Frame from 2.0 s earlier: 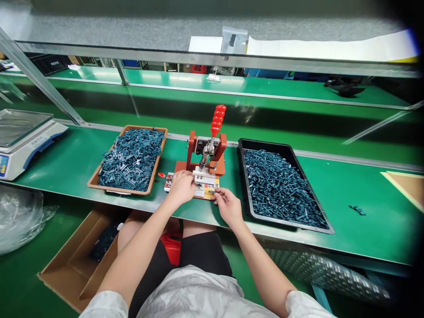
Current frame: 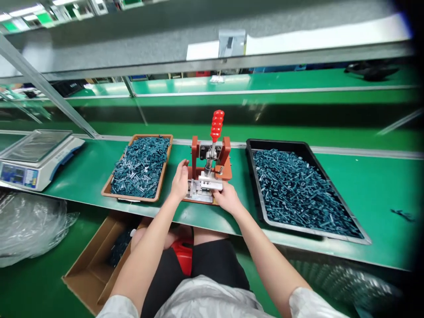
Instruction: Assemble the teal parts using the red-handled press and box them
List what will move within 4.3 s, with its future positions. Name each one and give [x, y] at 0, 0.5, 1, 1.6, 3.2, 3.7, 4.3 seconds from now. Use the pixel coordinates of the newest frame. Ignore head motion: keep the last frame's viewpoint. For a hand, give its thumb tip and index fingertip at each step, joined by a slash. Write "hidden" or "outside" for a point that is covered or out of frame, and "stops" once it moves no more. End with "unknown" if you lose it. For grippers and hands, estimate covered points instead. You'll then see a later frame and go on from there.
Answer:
red press lever handle: [217, 125] [221, 137] [219, 159] [217, 128] stops
small red toggle clamp handle: [186, 164] hidden hidden [184, 184] [168, 183] stops
left hand: [183, 167]/[186, 161] [235, 136]/[229, 118] [224, 156]/[233, 145] [188, 183]/[187, 175] [121, 215]/[121, 208] [141, 189]/[139, 185] [157, 188]/[156, 179]

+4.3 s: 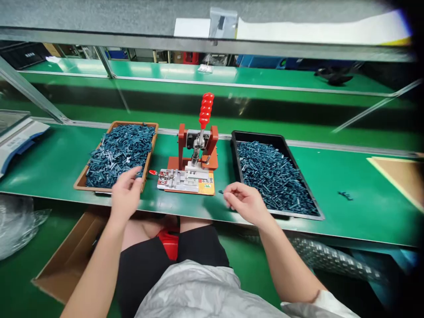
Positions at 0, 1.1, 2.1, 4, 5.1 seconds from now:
red press lever handle: [206, 110] [206, 110] [206, 110] [211, 154] [206, 111]
thin teal plastic strip: [222, 193] [204, 185] hidden hidden hidden
left hand: [140, 179]/[139, 169] [186, 178]/[187, 177] [188, 184]/[189, 179] [217, 156]/[229, 146] [154, 161]/[161, 162]
right hand: [224, 190]/[224, 193] [207, 186]/[205, 187] [195, 179]/[191, 174] [197, 180]/[193, 178] [193, 178]/[190, 175]

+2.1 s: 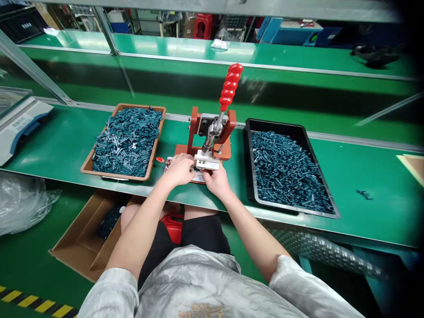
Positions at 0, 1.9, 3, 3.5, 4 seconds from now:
red press lever handle: [231, 86] [232, 142] [229, 88] stops
left hand: [195, 173]/[197, 168] [239, 145]/[255, 133] [162, 148]/[168, 149] [172, 216]/[183, 217] [99, 206]/[98, 200]
right hand: [203, 168]/[200, 163] [205, 170]/[201, 167] [202, 167]/[198, 164] [181, 223]/[170, 222] [254, 175]/[256, 176]

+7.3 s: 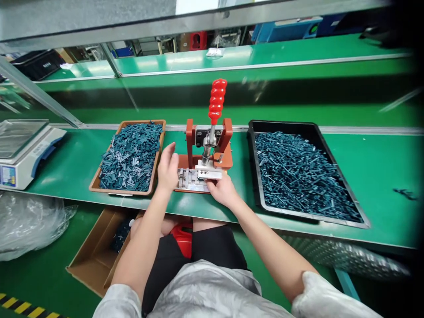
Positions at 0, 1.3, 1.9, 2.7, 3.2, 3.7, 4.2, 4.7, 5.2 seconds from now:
red press lever handle: [217, 101] [221, 111] [216, 103] stops
small red toggle clamp handle: [174, 163] hidden [180, 171] [161, 175] stops
teal plastic clip: hidden hidden hidden hidden hidden hidden hidden [136, 176] [147, 178]
thin teal plastic strip: hidden hidden hidden hidden hidden hidden hidden [276, 177] [225, 196]
left hand: [177, 153]/[178, 145] [230, 108]/[241, 100] [183, 168]/[183, 165] [170, 175]/[166, 170] [174, 218]/[181, 215] [118, 202]/[117, 195] [142, 177]/[143, 171] [139, 175]/[141, 173] [151, 181]/[149, 173]
right hand: [208, 178]/[202, 173] [210, 178]/[209, 179] [205, 179]/[201, 175] [214, 178]/[209, 176] [216, 214]/[210, 207] [268, 184]/[267, 187] [266, 189]/[260, 185] [276, 176]/[273, 175] [223, 195]/[225, 198]

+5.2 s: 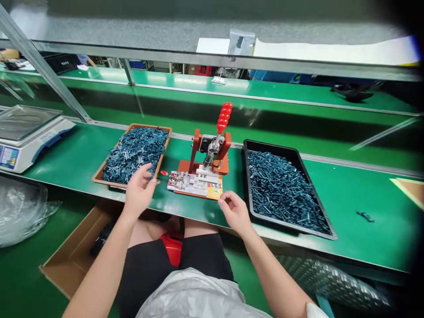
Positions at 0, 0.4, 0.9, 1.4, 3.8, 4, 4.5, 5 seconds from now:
red press lever handle: [225, 117] [225, 117] [225, 117] [225, 117] [230, 154] [229, 118] [224, 118] [224, 118]
small red toggle clamp handle: [164, 173] [164, 173] [164, 173] [164, 173] hidden hidden [180, 174] [166, 173]
teal plastic clip: [152, 174] [191, 179] hidden hidden hidden hidden hidden hidden
thin teal plastic strip: [221, 199] [214, 193] [214, 192] hidden hidden hidden hidden hidden
left hand: [155, 177]/[154, 170] [190, 179]/[192, 180] [196, 181]/[198, 181] [196, 186]/[200, 182] [232, 160]/[243, 146] [234, 124]/[243, 109] [187, 174]/[186, 166] [171, 167]/[173, 165]
right hand: [219, 197]/[220, 200] [215, 193]/[213, 192] [215, 191]/[213, 190] [203, 182]/[201, 176] [206, 183]/[205, 180] [207, 183]/[206, 184] [204, 184]/[202, 182] [205, 181]/[203, 178]

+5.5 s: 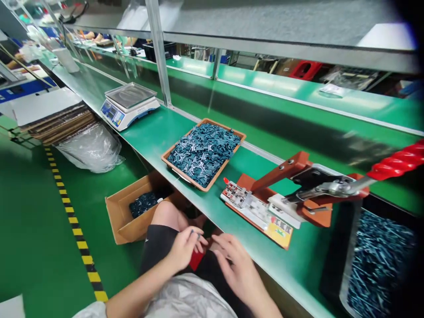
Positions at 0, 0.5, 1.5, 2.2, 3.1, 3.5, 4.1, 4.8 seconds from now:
teal plastic clip: hidden hidden [193, 163] [263, 198] hidden hidden hidden hidden
thin teal plastic strip: hidden hidden [355, 268] [276, 231] hidden hidden hidden hidden
left hand: [197, 229]/[203, 232] [169, 183]/[170, 177] [196, 164]/[195, 162] [261, 199]/[261, 202] [259, 212]/[262, 205] [259, 212]/[263, 206] [259, 212]/[264, 206] [258, 208]/[263, 201]
right hand: [218, 250]/[209, 238] [359, 276]/[365, 280] [359, 271]/[347, 265] [282, 235]/[277, 231] [278, 214]/[275, 210] [269, 209]/[267, 204] [268, 208]/[266, 202] [270, 211]/[266, 203]

